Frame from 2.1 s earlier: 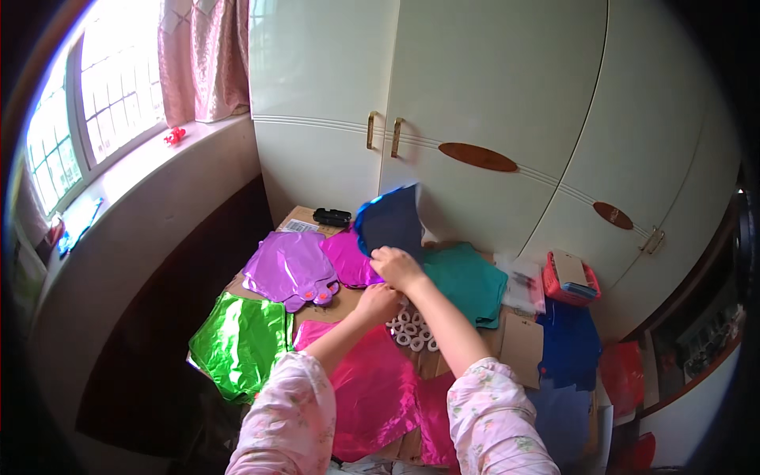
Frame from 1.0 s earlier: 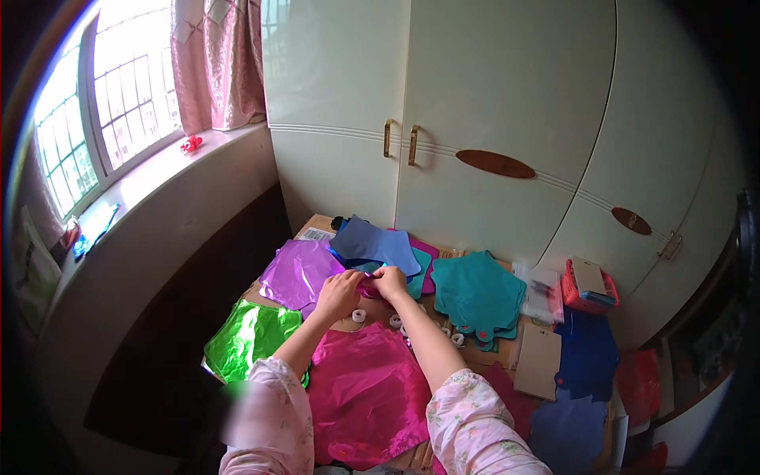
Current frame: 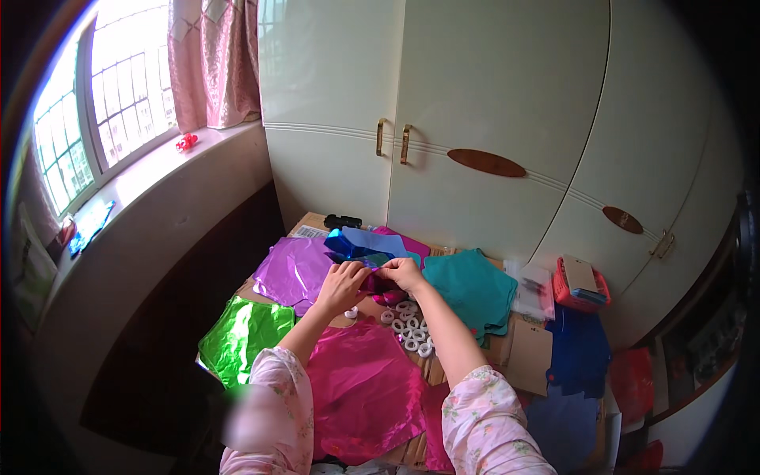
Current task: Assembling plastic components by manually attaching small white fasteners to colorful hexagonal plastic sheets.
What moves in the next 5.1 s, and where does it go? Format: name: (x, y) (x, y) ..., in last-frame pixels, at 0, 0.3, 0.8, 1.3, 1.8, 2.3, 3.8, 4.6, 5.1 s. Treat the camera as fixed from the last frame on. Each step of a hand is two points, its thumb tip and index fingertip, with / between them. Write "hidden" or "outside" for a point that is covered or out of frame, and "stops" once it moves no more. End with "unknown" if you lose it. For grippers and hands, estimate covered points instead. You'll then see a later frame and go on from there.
stack of foil sheets with light blue top: (370, 246) (367, 226) (497, 220) (519, 224) (306, 242) (297, 259) (313, 262) (403, 218) (252, 246)
magenta foil sheet: (380, 275) (380, 257) (494, 216) (501, 222) hidden hidden hidden hidden hidden
light purple foil sheet: (291, 270) (291, 270) (291, 270) (291, 270) (291, 270) hidden (278, 291) (369, 232) (161, 291)
left hand: (366, 292)/(371, 273) (367, 289)/(370, 284) (349, 281)/(350, 277) (366, 288)/(378, 274) (284, 320)/(280, 303) (289, 320)/(279, 302) (299, 308)/(294, 300) (291, 301)/(278, 282) (238, 366)/(229, 346)
right hand: (376, 270)/(379, 271) (398, 251)/(400, 252) (535, 198)/(533, 203) (509, 193)/(500, 193) (301, 287)/(300, 287) (302, 304)/(305, 302) (313, 293)/(321, 291) (401, 228)/(394, 217) (255, 303)/(261, 305)

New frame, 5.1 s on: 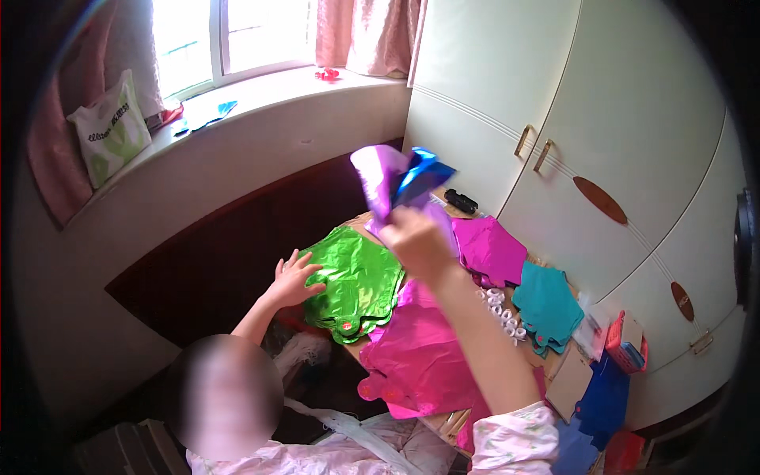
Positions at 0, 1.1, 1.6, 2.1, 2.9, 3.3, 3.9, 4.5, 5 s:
stack of foil sheets with light blue top: (410, 184) (370, 276) (367, 270) (367, 270) (515, 228) (601, 322) (512, 425) (503, 424) (506, 425)
light purple foil sheet: (380, 178) (313, 243) (306, 270) (313, 273) (572, 156) hidden hidden hidden hidden
green foil sheet: (351, 280) (351, 280) (322, 309) (322, 306) (520, 207) hidden hidden hidden hidden
left hand: (323, 288)/(320, 267) (297, 252)/(283, 230) (315, 298)/(312, 296) (314, 300)/(303, 297) (337, 325)/(330, 282) (465, 406)/(483, 362) (459, 405)/(463, 394) (460, 384)/(492, 362) (439, 381)/(451, 379)
right hand: (391, 233)/(396, 238) (328, 315)/(333, 319) (333, 303)/(334, 299) (334, 302)/(339, 300) (566, 224)/(568, 228) (574, 415)/(578, 413) outside/(486, 462) (474, 465)/(491, 451) (461, 470)/(487, 446)

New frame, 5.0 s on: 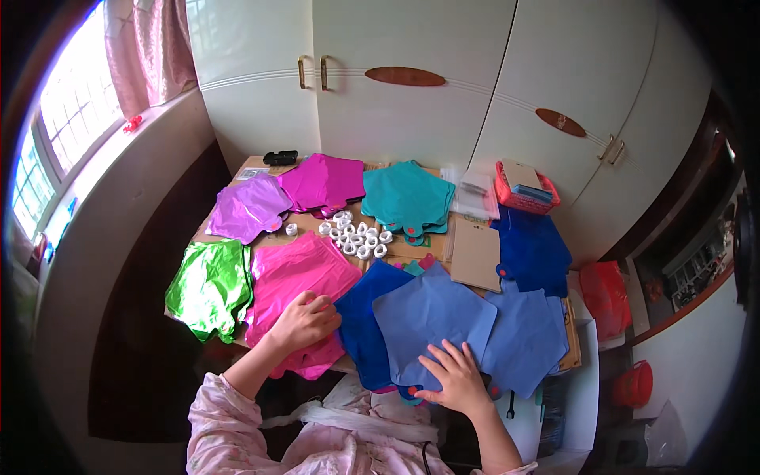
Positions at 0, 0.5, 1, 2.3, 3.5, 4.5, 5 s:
stack of foil sheets with light blue top: (427, 329) (406, 328) (393, 341) (411, 352) (396, 347) (409, 352) (406, 345)
left hand: (329, 325)/(337, 317) (333, 324)/(341, 308) (376, 390)/(383, 385) (385, 389)/(404, 388) (394, 404)/(404, 410) (404, 413)/(422, 423) (394, 398)/(408, 402)
right hand: (416, 395)/(424, 359) (401, 402)/(399, 357) (429, 312)/(441, 287) (423, 294)/(434, 294) (392, 285)/(397, 266) (418, 276)/(424, 282) (415, 273)/(420, 279)

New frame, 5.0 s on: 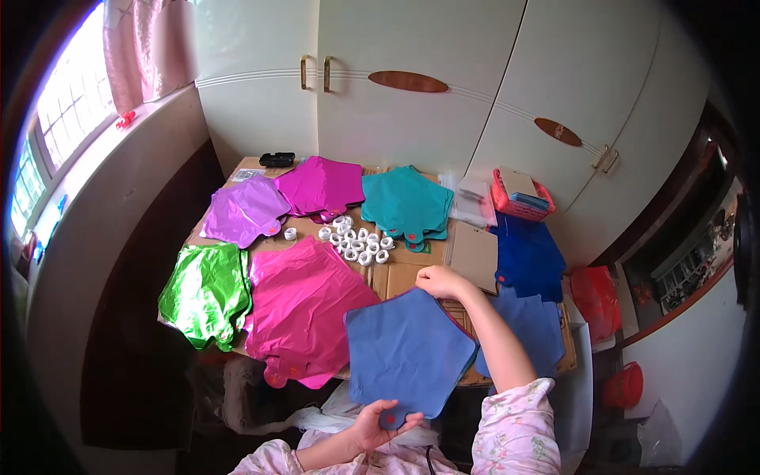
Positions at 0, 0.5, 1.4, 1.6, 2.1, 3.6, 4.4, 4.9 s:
stack of foil sheets with light blue top: (407, 351) (404, 353) (403, 351) (404, 350) (406, 348) (405, 348) (419, 321) (417, 321)
left hand: (397, 404)/(410, 408) (403, 401)/(415, 407) (392, 389)/(415, 402) (394, 387)/(416, 401) (403, 395)/(414, 403) (403, 397)/(406, 405) (419, 368)/(423, 379) (387, 352)/(397, 356)
right hand: (416, 280)/(420, 286) (403, 281)/(411, 286) (397, 283)/(413, 289) (399, 279)/(412, 283) (403, 280)/(414, 285) (412, 283)/(416, 283) (406, 323)/(410, 307) (409, 318)/(412, 302)

